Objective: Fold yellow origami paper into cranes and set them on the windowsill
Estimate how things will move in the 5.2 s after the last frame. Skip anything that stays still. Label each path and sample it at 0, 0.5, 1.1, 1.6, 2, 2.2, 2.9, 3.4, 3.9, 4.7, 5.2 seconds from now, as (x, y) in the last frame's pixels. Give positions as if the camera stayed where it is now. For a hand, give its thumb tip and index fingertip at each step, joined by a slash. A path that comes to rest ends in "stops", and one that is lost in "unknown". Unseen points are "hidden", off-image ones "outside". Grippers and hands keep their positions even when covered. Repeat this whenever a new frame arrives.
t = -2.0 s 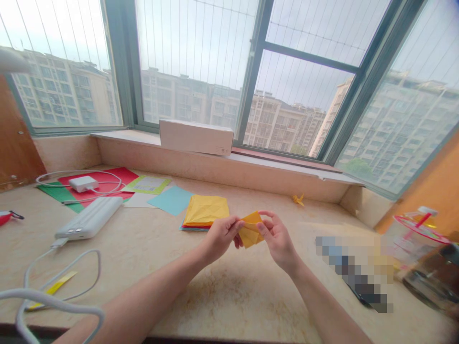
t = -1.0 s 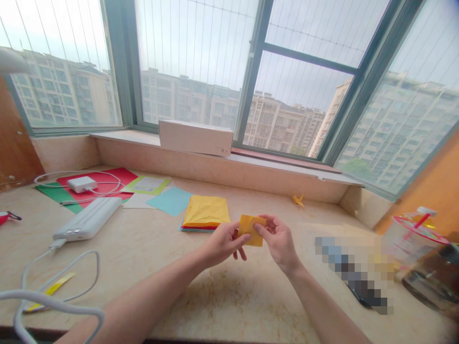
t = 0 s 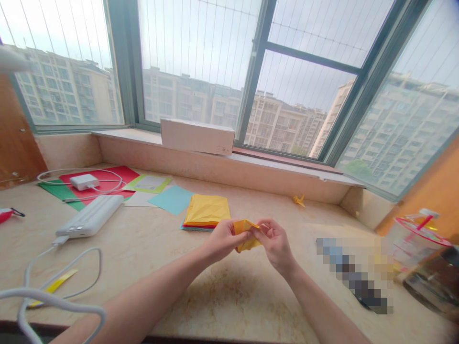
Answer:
folded yellow origami paper: (246, 235) (247, 233) (245, 224) (248, 222) (248, 223) (253, 228) (245, 223) (243, 230) (245, 233) (250, 223) (248, 222)
left hand: (256, 233)/(254, 239) (251, 224)/(248, 237) (246, 219)/(245, 226) (249, 226)/(246, 230) (249, 225)/(247, 230) (253, 230)/(249, 237) (249, 221)/(248, 229) (244, 218)/(241, 224) (247, 219)/(245, 225) (253, 225)/(248, 225) (239, 210)/(249, 217)
right hand: (254, 229)/(256, 227) (253, 228)/(255, 224) (251, 228)/(248, 218) (252, 226)/(249, 219) (254, 224)/(249, 222) (255, 223)/(250, 224) (254, 227)/(252, 221) (253, 232)/(247, 226) (258, 232)/(247, 228) (259, 220)/(255, 221) (258, 226)/(256, 223)

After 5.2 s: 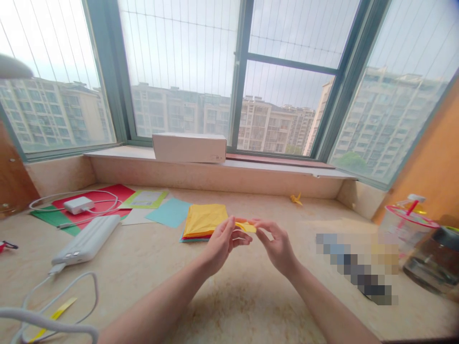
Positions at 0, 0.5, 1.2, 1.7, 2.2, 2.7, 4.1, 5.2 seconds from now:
folded yellow origami paper: (247, 227) (247, 227) (245, 222) (252, 221) (250, 222) (256, 230) (255, 230) (249, 226)
left hand: (236, 216)/(247, 223) (245, 227)/(243, 225) (242, 222)/(240, 214) (256, 236)/(257, 225) (252, 230)/(253, 233) (251, 231)/(249, 233) (250, 229)/(253, 241) (250, 232)/(250, 226)
right hand: (257, 230)/(254, 228) (250, 240)/(244, 235) (254, 235)/(246, 234) (262, 224)/(258, 219) (259, 225)/(256, 219) (257, 228)/(259, 222) (257, 227)/(259, 220) (262, 227)/(257, 221)

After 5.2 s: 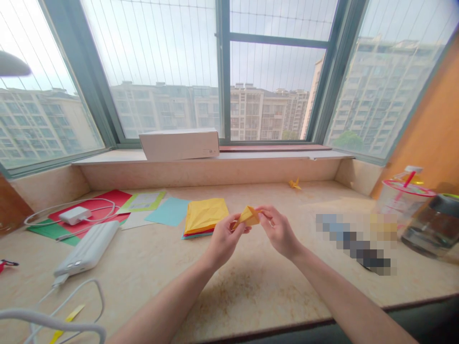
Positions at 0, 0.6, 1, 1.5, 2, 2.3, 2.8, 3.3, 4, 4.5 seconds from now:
folded yellow origami paper: (247, 217) (242, 212) (244, 212) (248, 213) (247, 217) (249, 218) (256, 218) (252, 225) (250, 229) (247, 226)
left hand: (249, 222)/(249, 217) (237, 212)/(247, 213) (241, 215)/(250, 219) (242, 214)/(252, 215) (245, 218)/(248, 211) (245, 220)/(242, 208) (251, 226)/(249, 209) (250, 220)/(257, 219) (251, 220)/(256, 226) (249, 219)/(256, 223)
right hand: (260, 216)/(255, 211) (252, 224)/(247, 221) (245, 234)/(239, 225) (251, 229)/(241, 225) (257, 218)/(253, 215) (261, 216)/(259, 208) (259, 214)/(259, 207) (253, 218)/(254, 218) (255, 215)/(256, 211) (258, 219)/(248, 209)

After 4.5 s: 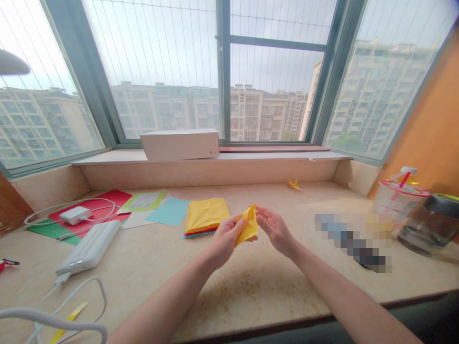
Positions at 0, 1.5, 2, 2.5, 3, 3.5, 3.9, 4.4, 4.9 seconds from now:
folded yellow origami paper: (247, 225) (245, 233) (244, 234) (247, 225) (253, 216) (256, 215) (254, 221) (241, 222) (240, 227)
left hand: (249, 218)/(256, 222) (249, 235)/(259, 227) (248, 243)/(258, 233) (251, 233)/(255, 219) (249, 223)/(249, 228) (247, 219)/(249, 233) (241, 212)/(241, 206) (240, 214)/(242, 210) (240, 214)/(243, 221)
right hand: (258, 217)/(248, 209) (259, 234)/(257, 230) (258, 230)/(259, 230) (255, 224)/(250, 221) (257, 214)/(253, 211) (258, 211)/(253, 213) (257, 224)/(254, 221) (257, 228)/(241, 224) (249, 233)/(238, 228)

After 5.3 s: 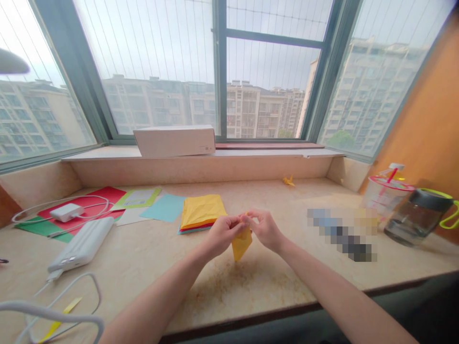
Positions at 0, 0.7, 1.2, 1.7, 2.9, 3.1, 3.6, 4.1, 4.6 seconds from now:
folded yellow origami paper: (241, 240) (241, 223) (238, 212) (235, 205) (240, 213) stops
left hand: (250, 222)/(249, 233) (246, 217)/(247, 225) (240, 212)/(232, 202) (245, 214)/(246, 210) (244, 214)/(247, 217) (242, 212)/(245, 218) (240, 212)/(245, 217) (240, 212)/(242, 219) (243, 215)/(243, 220)
right hand: (242, 218)/(238, 221) (251, 206)/(246, 210) (251, 208)/(254, 205) (244, 216)/(248, 209) (245, 214)/(244, 210) (246, 216)/(243, 214) (248, 218)/(239, 218) (245, 214)/(245, 214) (245, 214)/(244, 220)

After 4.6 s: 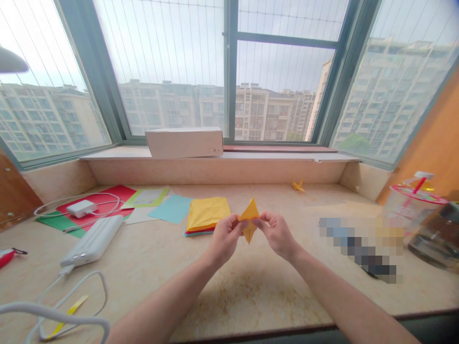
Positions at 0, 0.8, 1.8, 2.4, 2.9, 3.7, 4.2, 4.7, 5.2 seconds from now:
folded yellow origami paper: (250, 221) (251, 214) (241, 214) (246, 216) (249, 216) (244, 217) (247, 222) (254, 223) (253, 225)
left hand: (250, 220)/(250, 225) (253, 224)/(256, 219) (243, 216)/(248, 212) (251, 222)/(254, 217) (248, 221)/(245, 207) (246, 219)/(242, 204) (250, 225)/(248, 210) stops
right hand: (252, 220)/(251, 225) (261, 211)/(256, 213) (252, 223)/(250, 223) (247, 233)/(246, 230) (261, 219)/(254, 221) (250, 233)/(246, 227) (253, 227)/(248, 218) (259, 220)/(258, 215) (257, 220)/(256, 216)

